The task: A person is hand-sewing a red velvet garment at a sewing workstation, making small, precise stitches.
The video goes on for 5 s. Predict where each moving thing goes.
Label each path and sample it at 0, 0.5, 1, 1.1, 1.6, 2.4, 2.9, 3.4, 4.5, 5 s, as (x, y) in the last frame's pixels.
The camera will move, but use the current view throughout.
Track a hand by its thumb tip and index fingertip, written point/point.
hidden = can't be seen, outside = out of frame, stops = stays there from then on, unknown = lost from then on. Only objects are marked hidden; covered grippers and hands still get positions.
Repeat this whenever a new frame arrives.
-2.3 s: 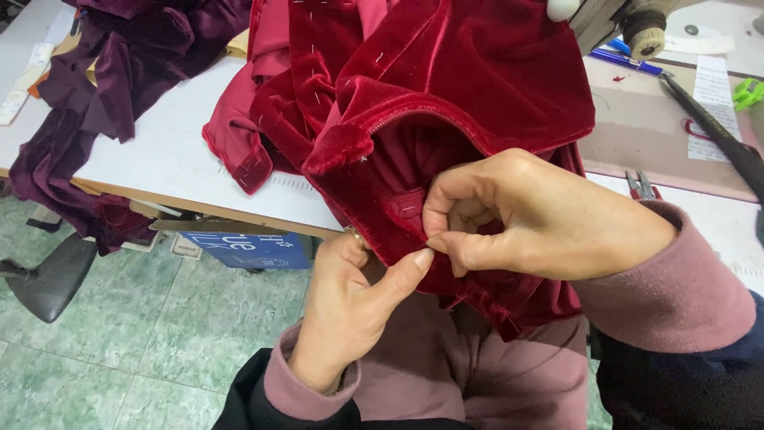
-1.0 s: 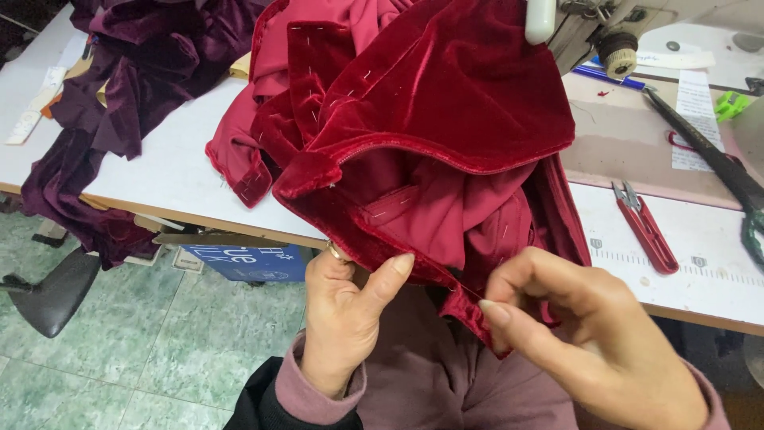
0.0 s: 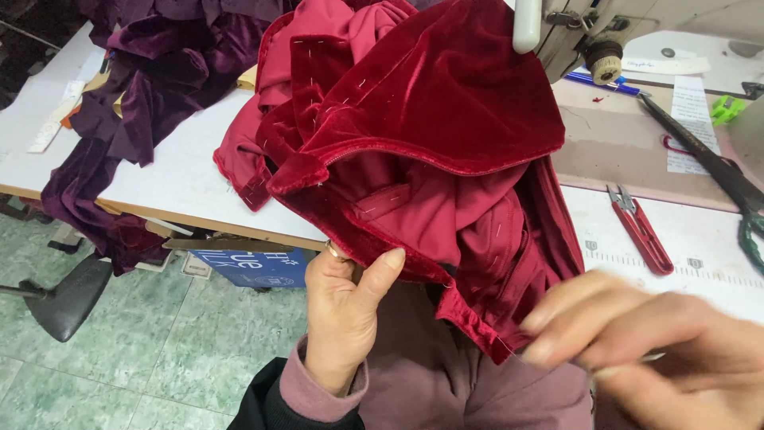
sewing needle with thread: (455, 281) (440, 271) (426, 263) stops
right hand: (601, 367)/(593, 351) (452, 298)/(443, 290) (446, 289)/(433, 276) (447, 287)/(432, 277) (446, 287)/(430, 273) (446, 283)/(430, 270) (448, 285)/(430, 273) (447, 282)/(431, 272) stops

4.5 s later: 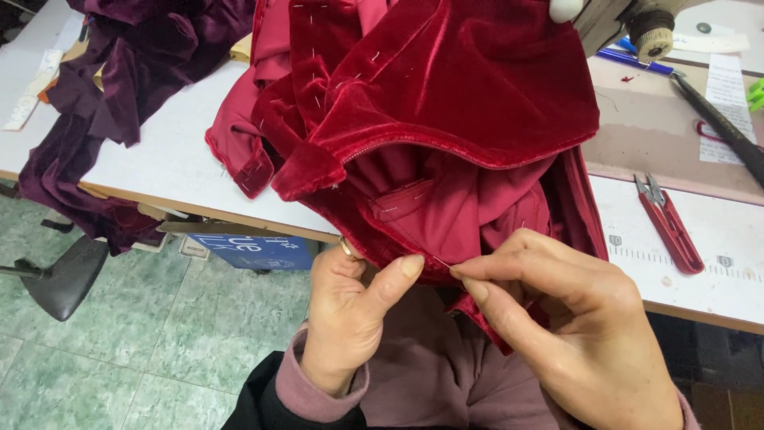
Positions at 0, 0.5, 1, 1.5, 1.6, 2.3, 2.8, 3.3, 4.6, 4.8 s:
right hand: (470, 287)/(452, 277) (470, 286)/(452, 277) (468, 288)/(454, 282) (467, 288)/(453, 285) (468, 289)/(454, 286) (469, 293)/(450, 283) (470, 289)/(449, 284) (469, 289)/(453, 285) (469, 297)/(456, 291) (469, 295)/(456, 293)

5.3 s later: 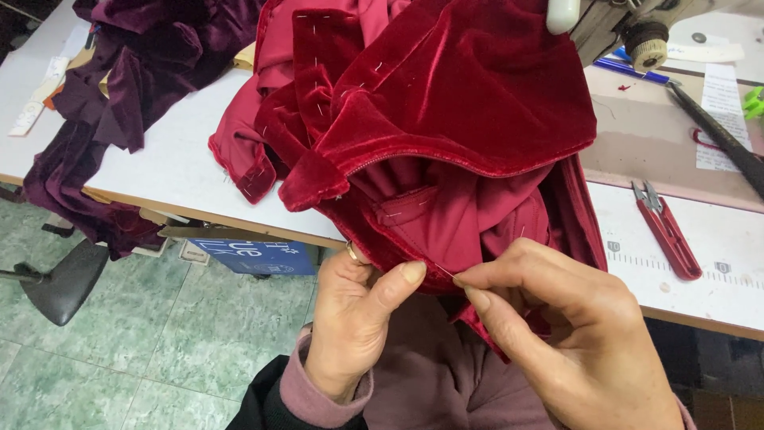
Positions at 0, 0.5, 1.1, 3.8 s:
sewing needle with thread: (445, 272) (445, 271) (450, 272) (402, 263)

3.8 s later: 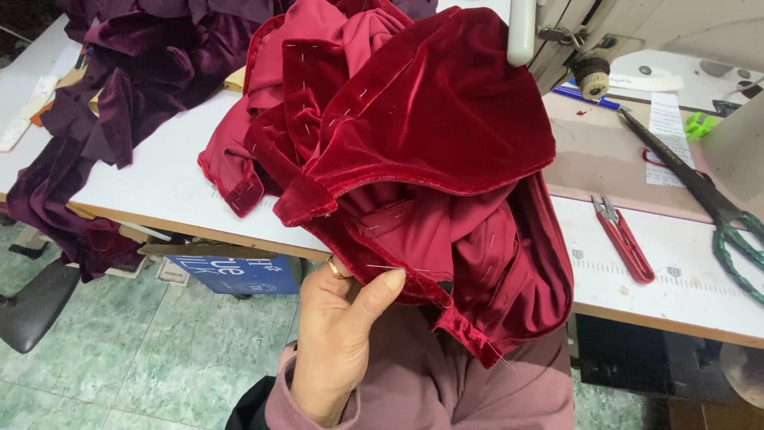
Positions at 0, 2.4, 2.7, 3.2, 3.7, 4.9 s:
left hand: (400, 273)/(404, 263) (391, 270)/(396, 255) (393, 272)/(396, 265) (393, 269)/(387, 279) (379, 260)/(378, 260) (393, 275)/(400, 257)

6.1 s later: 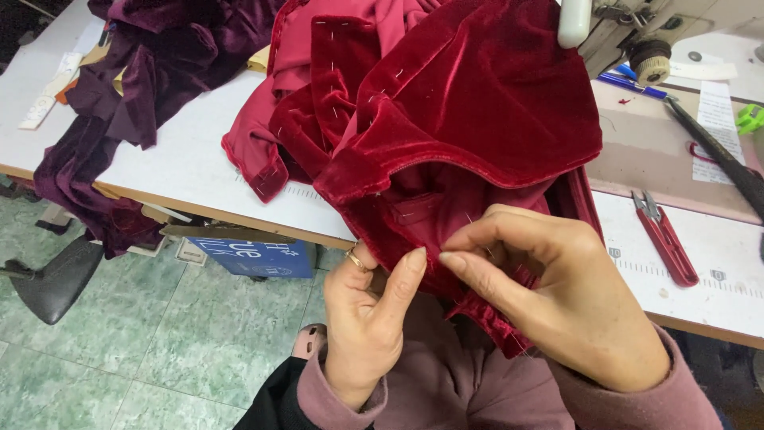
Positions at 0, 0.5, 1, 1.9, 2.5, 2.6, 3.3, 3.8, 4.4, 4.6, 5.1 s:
sewing needle with thread: (473, 226) (482, 247) (478, 245) hidden hidden hidden (452, 282) stops
left hand: (419, 255)/(427, 260) (424, 261)/(429, 255) (422, 257)/(428, 264) (422, 262)/(423, 270) (417, 260)/(417, 273) (419, 261)/(421, 269) (426, 266)/(425, 274) (428, 269)/(434, 260) stops
right hand: (445, 263)/(443, 265) (442, 261)/(448, 267) (436, 267)/(448, 271) (552, 326)/(530, 258) (481, 397)/(478, 365) outside/(436, 420) (468, 304)/(463, 298) stops

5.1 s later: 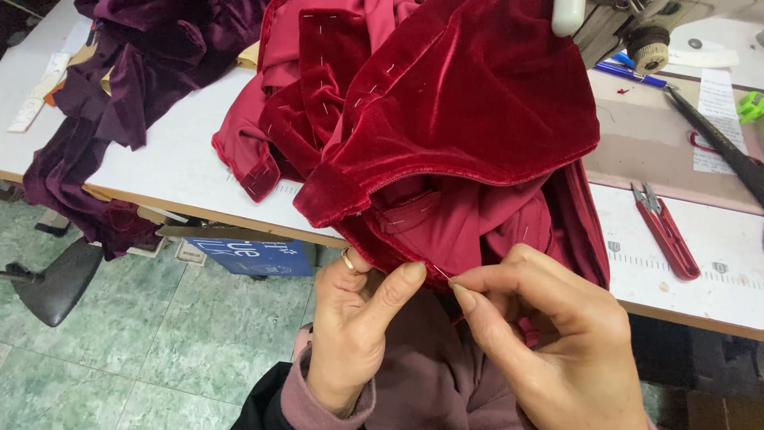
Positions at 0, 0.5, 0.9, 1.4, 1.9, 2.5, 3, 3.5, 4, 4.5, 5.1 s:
sewing needle with thread: (443, 274) (443, 274) (443, 273) (443, 275) (442, 275) (448, 277) (449, 277) (452, 277) (435, 278) (452, 253) (472, 223)
left hand: (419, 266)/(428, 253) (419, 270)/(423, 257) (420, 270)/(423, 261) (418, 267)/(425, 263) (420, 268)/(425, 260) (426, 272)/(432, 263) (430, 275)/(433, 269) (426, 275)/(429, 270) (436, 277)/(438, 268) (419, 265)/(417, 267) (416, 264)/(424, 248)
right hand: (457, 296)/(451, 293) (458, 295)/(450, 294) (459, 293)/(450, 293) (457, 292)/(451, 298) (455, 291)/(452, 299) (466, 287)/(462, 291) (467, 284)/(463, 287) (475, 282)/(475, 290) (450, 285)/(443, 271) (578, 253)/(575, 260) (451, 264)/(434, 245)

